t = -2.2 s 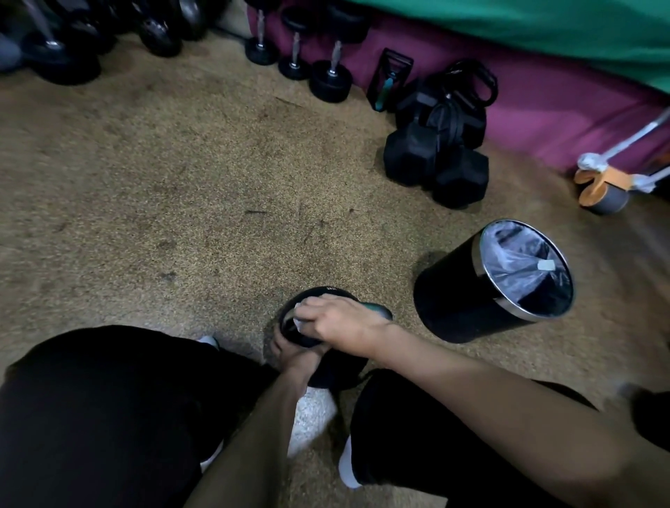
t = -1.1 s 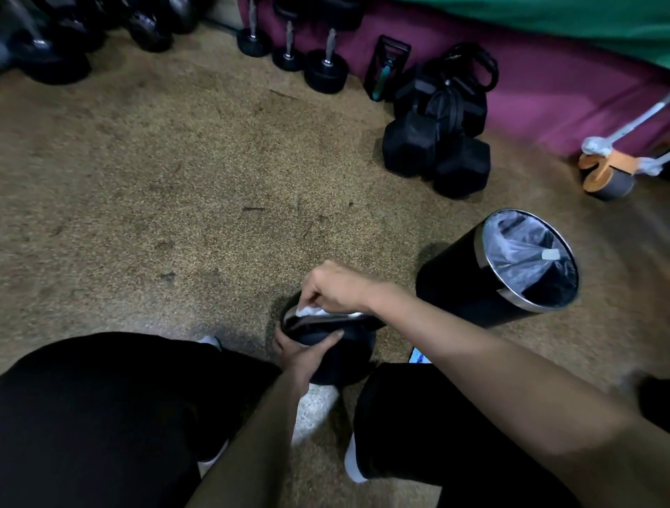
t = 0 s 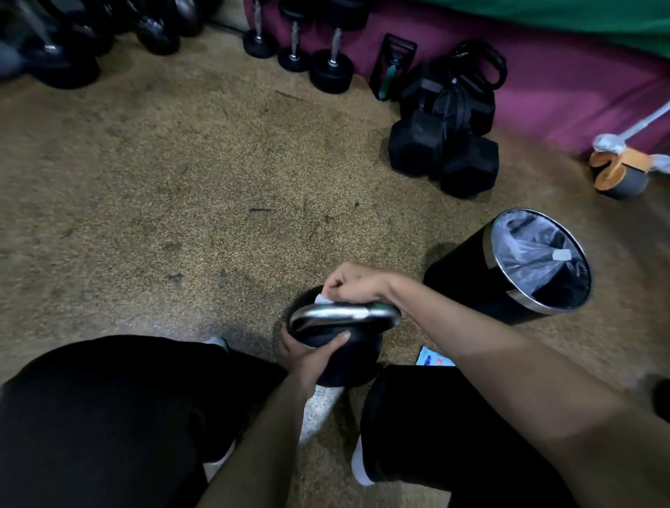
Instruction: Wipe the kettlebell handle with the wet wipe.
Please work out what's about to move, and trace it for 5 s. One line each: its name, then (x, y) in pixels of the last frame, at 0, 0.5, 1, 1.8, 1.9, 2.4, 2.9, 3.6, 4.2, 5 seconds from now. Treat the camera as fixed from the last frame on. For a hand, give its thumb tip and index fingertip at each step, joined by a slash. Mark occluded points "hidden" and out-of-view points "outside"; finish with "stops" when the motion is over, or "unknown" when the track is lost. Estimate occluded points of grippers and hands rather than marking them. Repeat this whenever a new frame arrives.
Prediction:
white wet wipe: (323, 300) (316, 300) (304, 320) (299, 317) (305, 317) (300, 315) (306, 313) (309, 301) (302, 304) (297, 320)
left hand: (349, 335)/(294, 321) (353, 333)/(294, 322) (353, 333)/(293, 320) (332, 338)/(285, 325) (339, 340)/(287, 325) (332, 338)/(284, 325) (348, 335)/(289, 324) stops
right hand: (325, 294)/(322, 304) (319, 297)/(314, 302) (315, 319)/(300, 318) (315, 332)/(298, 327) (316, 324)/(302, 319) (324, 339)/(306, 331) (307, 313)/(300, 313) (313, 296)/(316, 310) (311, 299)/(311, 311) (300, 318)/(295, 318)

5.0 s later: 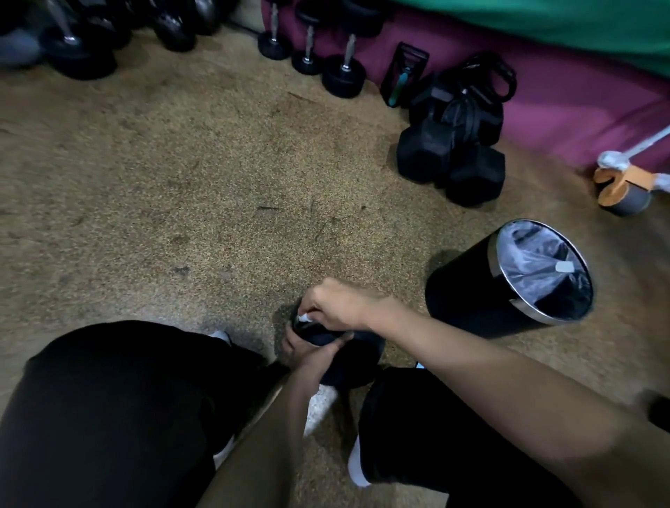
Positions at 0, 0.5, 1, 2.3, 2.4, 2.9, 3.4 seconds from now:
white wet wipe: (304, 317) (304, 314) (304, 311) (304, 311) (302, 308) (309, 302) (299, 306)
left hand: (353, 335)/(291, 322) (326, 332)/(291, 328) (346, 337)/(292, 322) (351, 329)/(290, 320) stops
right hand: (307, 315)/(302, 315) (322, 341)/(332, 346) (320, 324)/(320, 327) (304, 308)/(301, 304) (302, 303)/(304, 305) (305, 298)/(318, 310) (302, 302)/(296, 301)

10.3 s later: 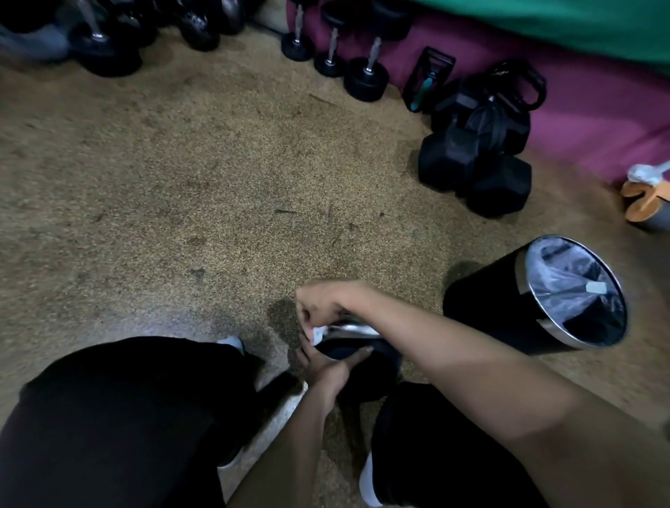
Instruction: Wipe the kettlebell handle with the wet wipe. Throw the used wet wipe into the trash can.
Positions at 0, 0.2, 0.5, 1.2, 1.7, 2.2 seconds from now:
white wet wipe: (318, 334) (312, 326) (315, 325) (318, 322) (479, 243) (594, 287)
right hand: (305, 325)/(301, 322) (317, 318)/(309, 318) (325, 307)/(308, 322) (320, 318)/(313, 316) (484, 232)/(463, 228) (590, 293)/(591, 287)

